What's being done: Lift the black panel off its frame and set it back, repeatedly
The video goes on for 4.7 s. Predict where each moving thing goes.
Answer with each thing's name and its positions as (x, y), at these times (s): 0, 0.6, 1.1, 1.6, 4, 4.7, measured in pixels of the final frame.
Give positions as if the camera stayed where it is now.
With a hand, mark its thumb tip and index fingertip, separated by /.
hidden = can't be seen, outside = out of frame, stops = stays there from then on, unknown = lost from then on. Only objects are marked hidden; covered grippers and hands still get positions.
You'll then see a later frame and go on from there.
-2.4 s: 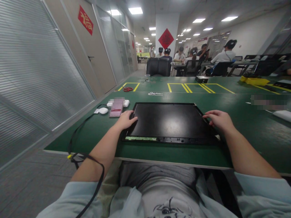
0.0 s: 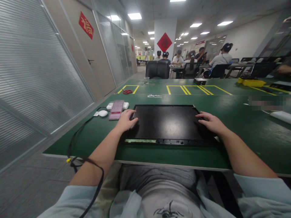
flat black glossy panel: (167, 121) (167, 121) (168, 119) (168, 118) (181, 109) (226, 102)
left hand: (137, 119)/(137, 113) (132, 121)/(135, 113) (133, 115)/(133, 108) (134, 114)/(130, 106) (133, 110)/(134, 108) (136, 121)/(138, 118)
right hand: (198, 121)/(195, 118) (198, 124)/(195, 119) (199, 123)/(197, 118) (199, 122)/(197, 118) (221, 109)/(210, 103) (228, 112)/(234, 110)

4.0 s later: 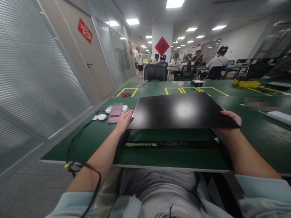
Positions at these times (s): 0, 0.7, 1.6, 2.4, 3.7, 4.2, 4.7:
flat black glossy panel: (180, 111) (223, 103) (219, 107) (216, 108) hidden (172, 113) (158, 115)
left hand: (132, 113)/(133, 111) (135, 124)/(137, 121) (136, 125)/(137, 122) (136, 125)/(138, 123) (132, 114)/(132, 112) (129, 114)/(132, 113) (122, 110)/(124, 106)
right hand: (218, 110)/(208, 104) (225, 113)/(231, 111) (220, 114)/(225, 112) (217, 117)/(219, 115) unknown

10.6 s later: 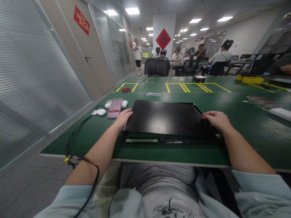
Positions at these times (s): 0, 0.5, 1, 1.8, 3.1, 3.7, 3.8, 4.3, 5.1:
left hand: (135, 113)/(136, 110) (135, 111)/(135, 106) (136, 113)/(137, 107) (137, 118)/(136, 115) (130, 116)/(135, 116) stops

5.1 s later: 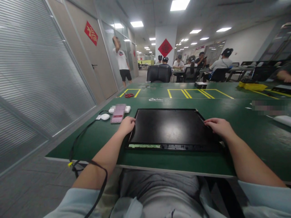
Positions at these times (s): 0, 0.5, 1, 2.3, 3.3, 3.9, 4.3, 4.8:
left hand: (133, 122)/(137, 122) (135, 122)/(138, 122) (134, 123)/(135, 118) (137, 117)/(133, 113) (138, 117)/(139, 114) (135, 116)/(138, 114) (137, 117)/(139, 113) (137, 117)/(139, 112)

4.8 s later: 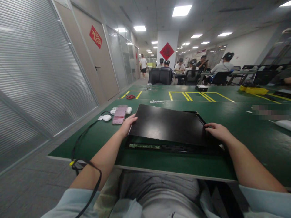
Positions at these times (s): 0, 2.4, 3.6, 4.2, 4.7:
flat black glossy panel: (168, 124) (220, 111) (229, 116) (226, 115) (224, 115)
left hand: (138, 118)/(140, 113) (137, 115)/(143, 118) (141, 119)/(144, 120) stops
right hand: (205, 129)/(204, 128) (229, 119)/(240, 113) (232, 122)/(244, 126) (222, 124)/(231, 124) (221, 124)/(228, 123)

